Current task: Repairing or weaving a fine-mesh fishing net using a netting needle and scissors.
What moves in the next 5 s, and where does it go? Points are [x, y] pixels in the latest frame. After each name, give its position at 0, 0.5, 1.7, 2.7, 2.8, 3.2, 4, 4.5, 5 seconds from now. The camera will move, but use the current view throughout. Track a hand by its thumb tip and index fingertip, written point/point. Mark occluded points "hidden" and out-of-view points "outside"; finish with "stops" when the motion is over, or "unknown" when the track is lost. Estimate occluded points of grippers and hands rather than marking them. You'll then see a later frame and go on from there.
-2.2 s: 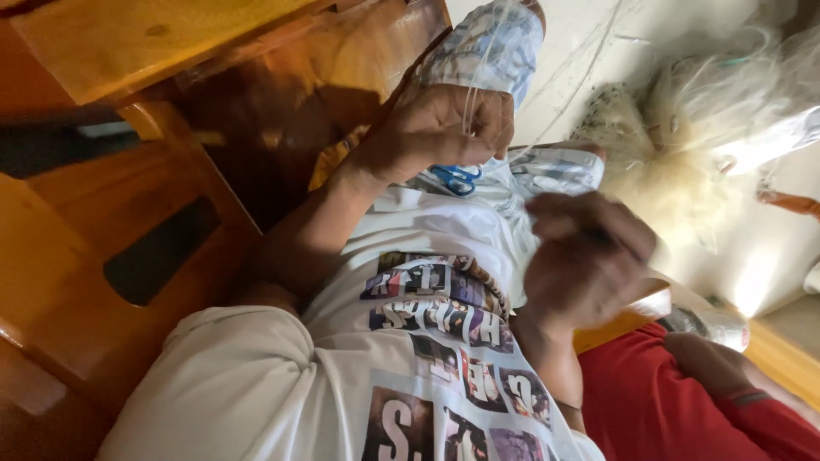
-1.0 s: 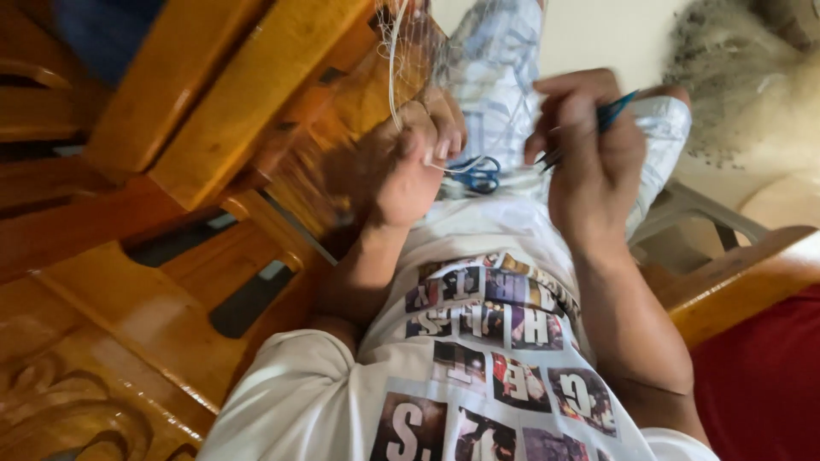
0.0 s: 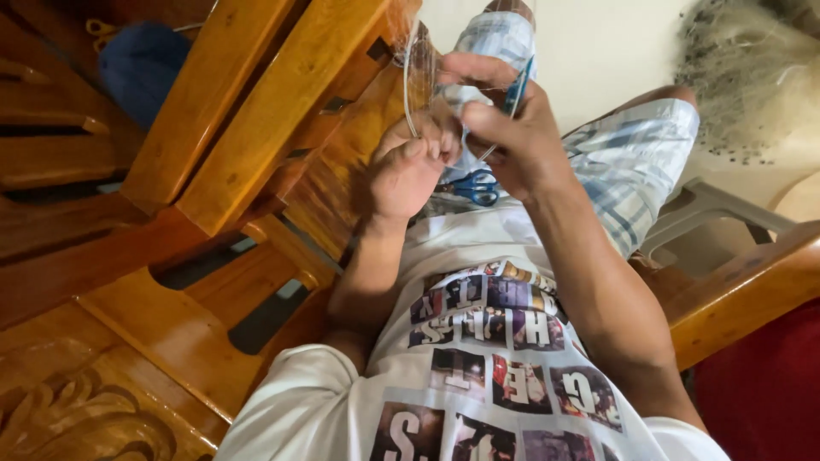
blue netting needle: [515, 97] [535, 119] [543, 113] [504, 153] [506, 155] [521, 183] [497, 165] [493, 329] [551, 176]
fine-mesh fishing net with white edge cord: [416, 67] [410, 87] [406, 87] [413, 67] [412, 68] [420, 87] [393, 101] [357, 99] [382, 102]
left hand: [422, 148]/[430, 155] [437, 158]/[453, 136] [422, 164]/[431, 156] [433, 183]/[437, 184] [434, 185]/[438, 187] [440, 208]/[449, 200] [432, 208]/[444, 202] [406, 199]/[425, 195] [420, 154]/[418, 142]
right hand: [464, 104]/[458, 74] [492, 112]/[489, 124] [542, 110]/[511, 96] [489, 143]/[487, 133] [492, 147]/[488, 137] [502, 180]/[506, 166] [496, 171]/[502, 152] [461, 313]/[492, 306] [507, 204]/[537, 138]

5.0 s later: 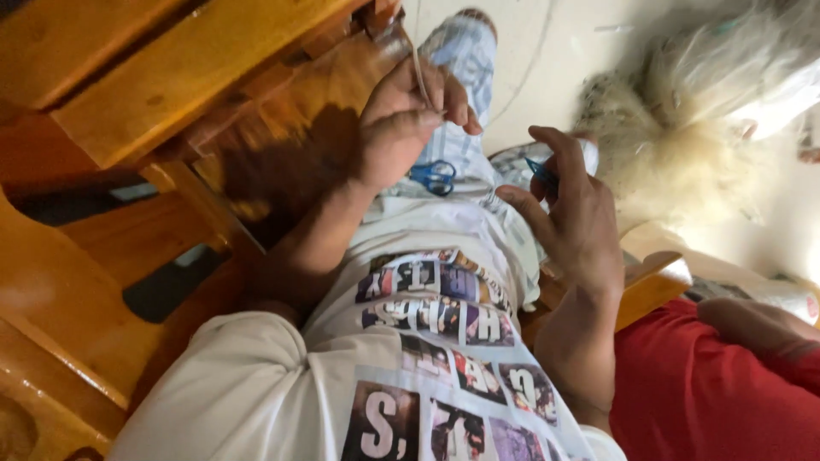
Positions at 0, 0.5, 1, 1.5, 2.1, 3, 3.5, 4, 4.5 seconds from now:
blue netting needle: [543, 174] [546, 192] [545, 197] [550, 194] [555, 188] [544, 181] [574, 181] [633, 197] [517, 168]
fine-mesh fishing net with white edge cord: [413, 54] [430, 69] [431, 64] [419, 65] [457, 56] [455, 47] [458, 46] [445, 56] [453, 41]
left hand: [438, 121]/[437, 109] [442, 124]/[441, 121] [439, 118]/[438, 114] [424, 106]/[421, 104] [450, 123]/[443, 118] [452, 120]/[445, 114] [446, 116]/[443, 112] [456, 134]/[447, 135] [449, 139]/[442, 138]
right hand: [499, 193]/[534, 137] [530, 211]/[525, 186] [534, 203]/[524, 192] [550, 199]/[531, 182] [568, 182]/[536, 194] [543, 187]/[525, 183] [583, 175]/[564, 176] [635, 202]/[614, 197] [512, 170]/[503, 170]

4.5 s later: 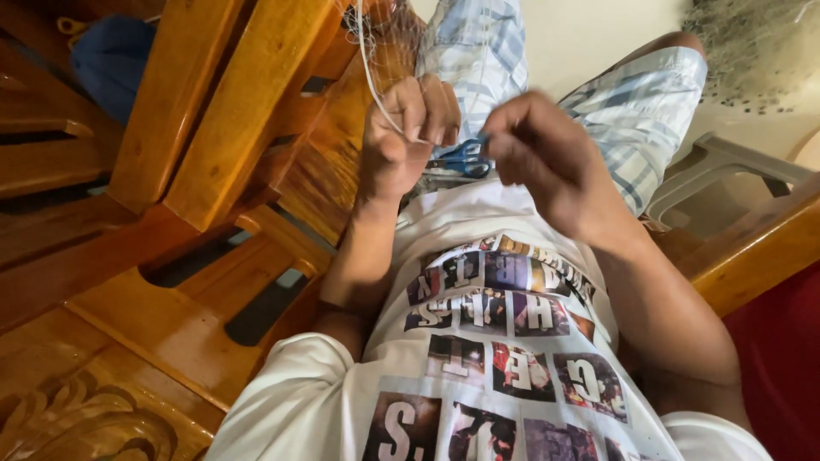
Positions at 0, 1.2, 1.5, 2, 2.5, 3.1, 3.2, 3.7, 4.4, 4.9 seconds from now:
blue netting needle: [502, 147] [519, 152] [528, 168] [509, 193] [527, 106] [643, 93] [649, 92] [655, 99] [639, 98] [610, 124]
fine-mesh fishing net with white edge cord: [379, 45] [372, 90] [379, 112] [388, 114] [382, 99] [409, 39] [408, 25] [417, 13] [431, 26] [415, 25]
left hand: [399, 148]/[417, 138] [387, 125]/[407, 125] [390, 132]/[404, 134] [395, 134]/[408, 140] [398, 131]/[404, 133] [452, 116]/[453, 117] [456, 115]/[458, 112] [458, 107]/[459, 101] [479, 134]/[470, 120] [460, 139]/[439, 130]
right hand: [496, 151]/[487, 153] [474, 152]/[493, 114] [496, 154]/[490, 150] [486, 179]/[474, 173] [489, 123]/[489, 104] [594, 82]/[604, 80] [601, 80]/[609, 78] [602, 91]/[605, 90] [588, 91]/[591, 91] [561, 148]/[552, 114]

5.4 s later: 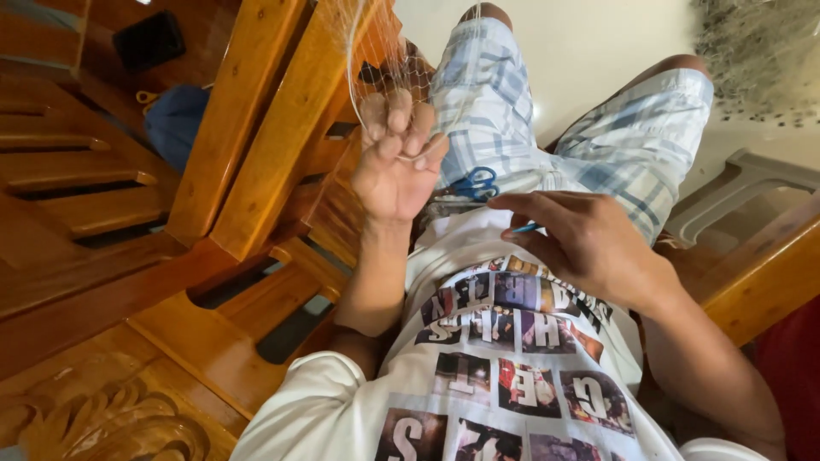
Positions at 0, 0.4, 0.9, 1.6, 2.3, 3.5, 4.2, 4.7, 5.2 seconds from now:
blue netting needle: [528, 228] [503, 274] [561, 288] [506, 155] [485, 148] hidden [558, 111] [587, 110] [573, 115]
fine-mesh fishing net with white edge cord: [378, 61] [382, 64] [376, 87] [379, 97] [375, 89] [380, 95] [391, 63] [414, 66] [420, 75]
left hand: [399, 146]/[384, 137] [435, 131]/[425, 103] [450, 165]/[437, 131] [440, 148]/[444, 148] [433, 137]/[436, 132] [444, 141]/[440, 146] [419, 115]/[430, 127] [457, 157]/[450, 154] [458, 177]/[451, 166]
right hand: [506, 241]/[493, 207] [489, 278]/[464, 241] [503, 310]/[486, 259] [493, 144]/[496, 148] [478, 142]/[482, 141] [486, 261]/[460, 243] [512, 109]/[509, 111] [536, 109]/[537, 104] [528, 123]/[526, 119]

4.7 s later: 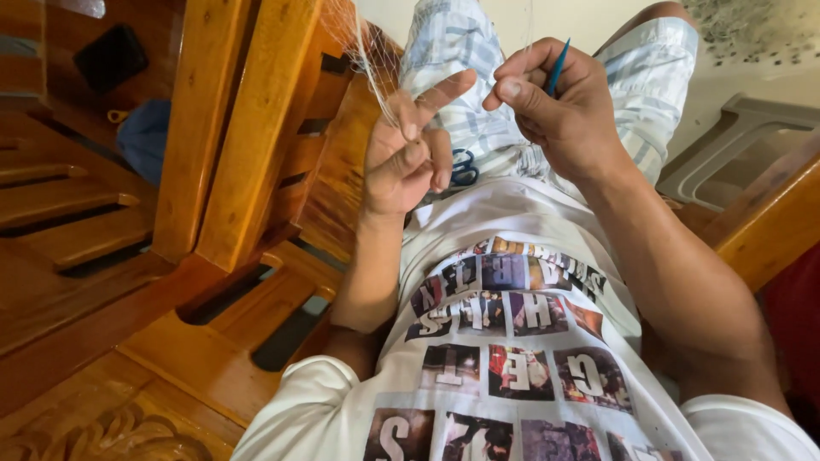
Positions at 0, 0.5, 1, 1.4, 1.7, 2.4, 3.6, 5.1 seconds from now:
blue netting needle: [553, 79] [540, 86] [560, 60] [488, 125] [469, 122] [447, 213] [441, 251] [449, 315]
fine-mesh fishing net with white edge cord: [365, 54] [374, 63] [390, 65] [384, 77] [393, 79] [363, 77] [332, 59] [301, 73]
left hand: [423, 145]/[417, 142] [427, 165]/[420, 154] [439, 163]/[439, 154] [434, 151]/[437, 152] [436, 157]/[433, 151] [408, 132]/[409, 107] [435, 165]/[406, 138] [348, 143]/[360, 135]
right hand: [500, 84]/[501, 79] [494, 100]/[493, 96] [573, 59]/[538, 69] [484, 120]/[492, 118] [471, 120]/[480, 107] [436, 216]/[475, 200] [423, 273]/[410, 244] [422, 304]/[414, 326]

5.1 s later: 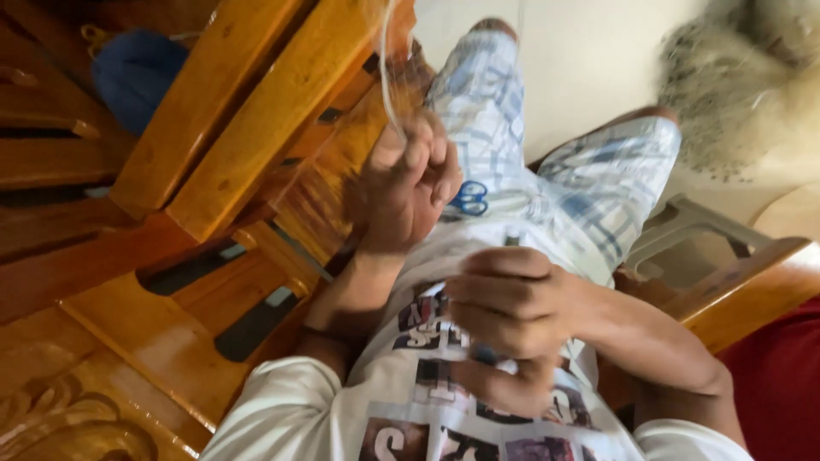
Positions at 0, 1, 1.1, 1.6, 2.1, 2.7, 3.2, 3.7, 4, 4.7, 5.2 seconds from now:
blue netting needle: [489, 339] [516, 204] [508, 212] [510, 236] [489, 248] [484, 261] [476, 275] [483, 277] [485, 275] [544, 115] [586, 139]
fine-mesh fishing net with white edge cord: [395, 70] [432, 64] [435, 61] [436, 61] [436, 64] [426, 73] [415, 76] [415, 78] [415, 77] [385, 44] [416, 61]
left hand: [419, 150]/[427, 146] [439, 134]/[446, 130] [445, 135]/[448, 127] [440, 146]/[449, 124] [446, 137]/[451, 137] [448, 149]/[450, 147] [440, 155]/[441, 150] [439, 153]/[440, 153] [438, 151]/[436, 156] [411, 110]/[420, 105] [455, 122]/[457, 104]
right hand: [458, 323]/[457, 343] [478, 211]/[501, 159] [483, 212]/[490, 180] [469, 218]/[455, 201] [452, 229]/[442, 204] [443, 239]/[438, 213] [441, 245]/[422, 233] [448, 251]/[434, 244] [457, 252]/[440, 249] [498, 105]/[495, 98] [537, 124]/[540, 133]

